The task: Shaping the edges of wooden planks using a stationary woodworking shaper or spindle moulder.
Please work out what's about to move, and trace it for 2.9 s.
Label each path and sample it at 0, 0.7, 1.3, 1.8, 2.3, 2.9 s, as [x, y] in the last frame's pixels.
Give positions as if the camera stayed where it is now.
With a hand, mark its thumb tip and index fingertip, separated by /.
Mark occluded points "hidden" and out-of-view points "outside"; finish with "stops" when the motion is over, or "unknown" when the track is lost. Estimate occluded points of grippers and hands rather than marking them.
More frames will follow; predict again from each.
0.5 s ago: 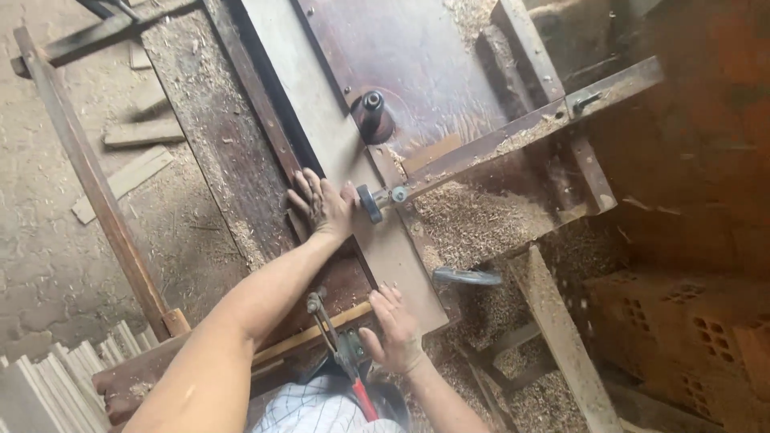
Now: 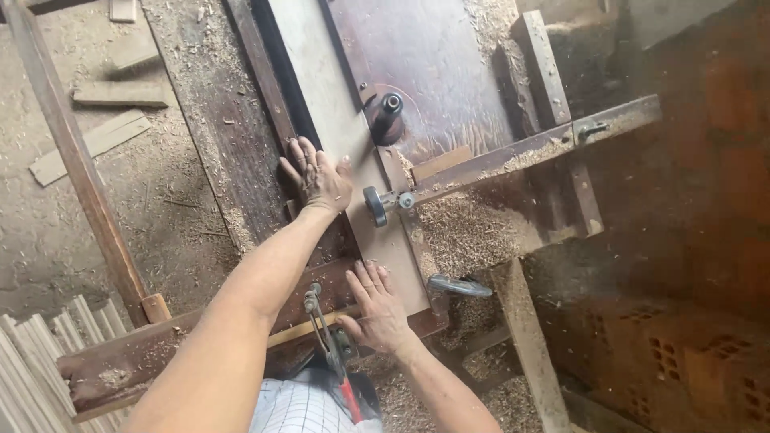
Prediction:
long pale wooden plank: [337, 126] [345, 131] [327, 98] [324, 89] [320, 70] [305, 18]
left hand: [346, 158]/[312, 151] [326, 95]/[297, 92] [307, 67]/[282, 66] [295, 31]/[265, 16] [291, 3]/outside [321, 38]/[274, 26]
right hand: [341, 316]/[353, 269] [324, 254]/[326, 217] [307, 228]/[306, 194] [297, 202]/[300, 160] [282, 170]/[291, 126] [273, 137]/[281, 89]

